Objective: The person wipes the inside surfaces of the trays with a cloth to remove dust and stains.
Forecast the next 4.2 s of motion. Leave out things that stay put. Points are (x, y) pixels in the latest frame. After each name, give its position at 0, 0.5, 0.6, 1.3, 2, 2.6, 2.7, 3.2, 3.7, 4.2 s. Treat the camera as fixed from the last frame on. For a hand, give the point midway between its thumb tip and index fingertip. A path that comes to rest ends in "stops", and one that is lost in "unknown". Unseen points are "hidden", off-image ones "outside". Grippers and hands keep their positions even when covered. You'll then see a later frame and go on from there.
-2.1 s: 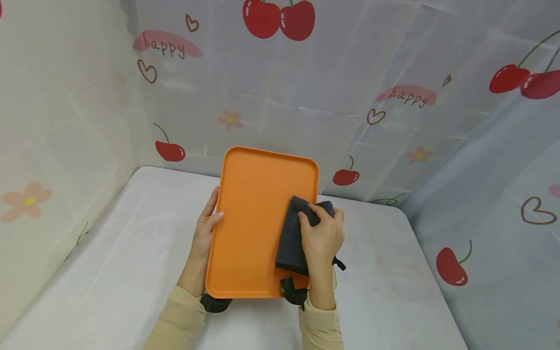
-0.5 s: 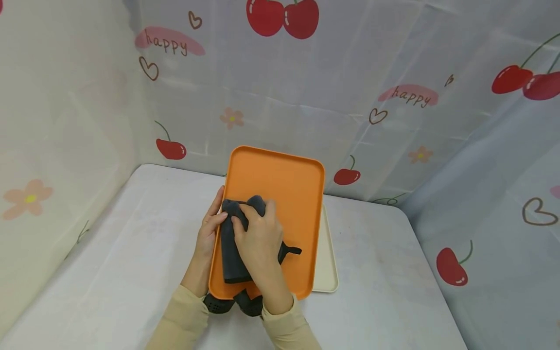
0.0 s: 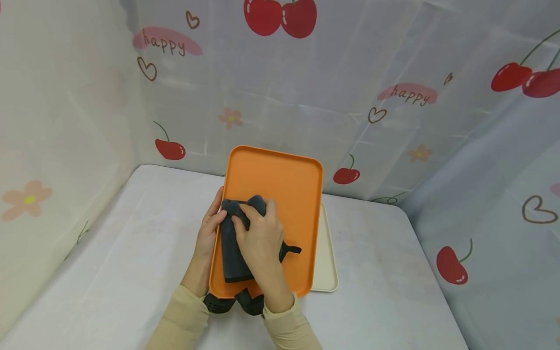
dark gray cloth: (247, 239) (258, 241) (264, 241) (304, 243) (302, 246) (285, 249) (279, 247) (254, 242) (245, 242) (254, 241)
right hand: (239, 209) (251, 212) (257, 212) (304, 215) (305, 218) (284, 219) (278, 219) (249, 212) (239, 211) (246, 213)

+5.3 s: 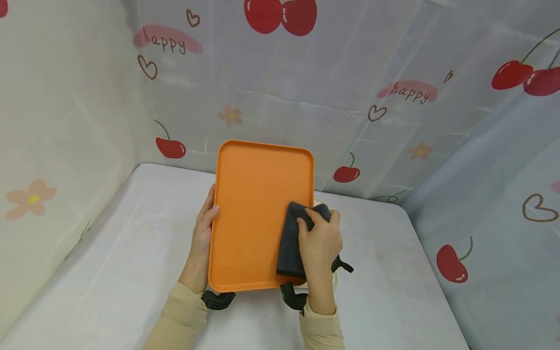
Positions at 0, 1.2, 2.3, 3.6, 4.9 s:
dark gray cloth: (304, 240) (283, 249) (247, 252) (302, 252) (276, 257)
right hand: (305, 213) (282, 221) (237, 226) (301, 223) (275, 229)

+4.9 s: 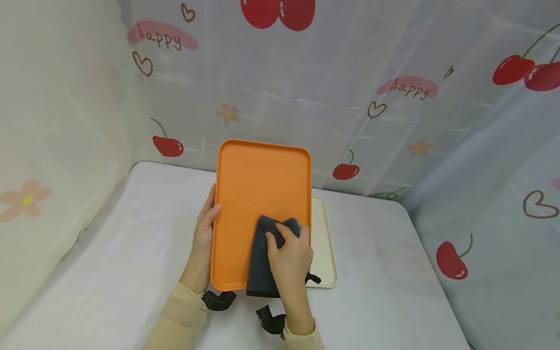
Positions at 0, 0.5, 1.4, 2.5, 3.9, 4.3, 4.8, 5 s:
dark gray cloth: (275, 257) (245, 258) (242, 258) (302, 260) (264, 266) (242, 272) stops
right hand: (274, 228) (237, 228) (233, 231) (300, 231) (261, 236) (234, 241) stops

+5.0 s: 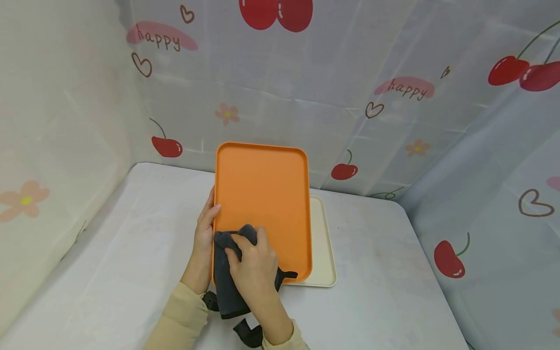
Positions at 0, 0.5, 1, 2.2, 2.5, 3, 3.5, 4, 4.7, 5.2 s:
dark gray cloth: (242, 271) (246, 272) (263, 272) (296, 271) (289, 272) (263, 276) (238, 278) (242, 277) (279, 274) (301, 273)
right hand: (231, 242) (236, 242) (254, 241) (296, 243) (288, 245) (258, 246) (228, 250) (231, 250) (270, 246) (296, 246)

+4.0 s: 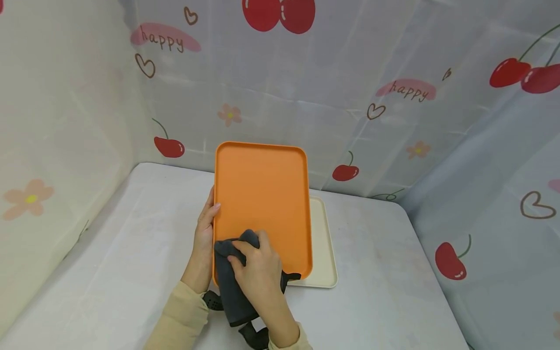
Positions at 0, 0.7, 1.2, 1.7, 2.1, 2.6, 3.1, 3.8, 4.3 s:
dark gray cloth: (244, 277) (281, 274) (303, 274) (295, 277) (288, 278) (261, 284) (241, 286) (242, 292) hidden
right hand: (233, 250) (272, 246) (298, 247) (295, 250) (287, 252) (256, 255) (232, 258) (227, 269) unknown

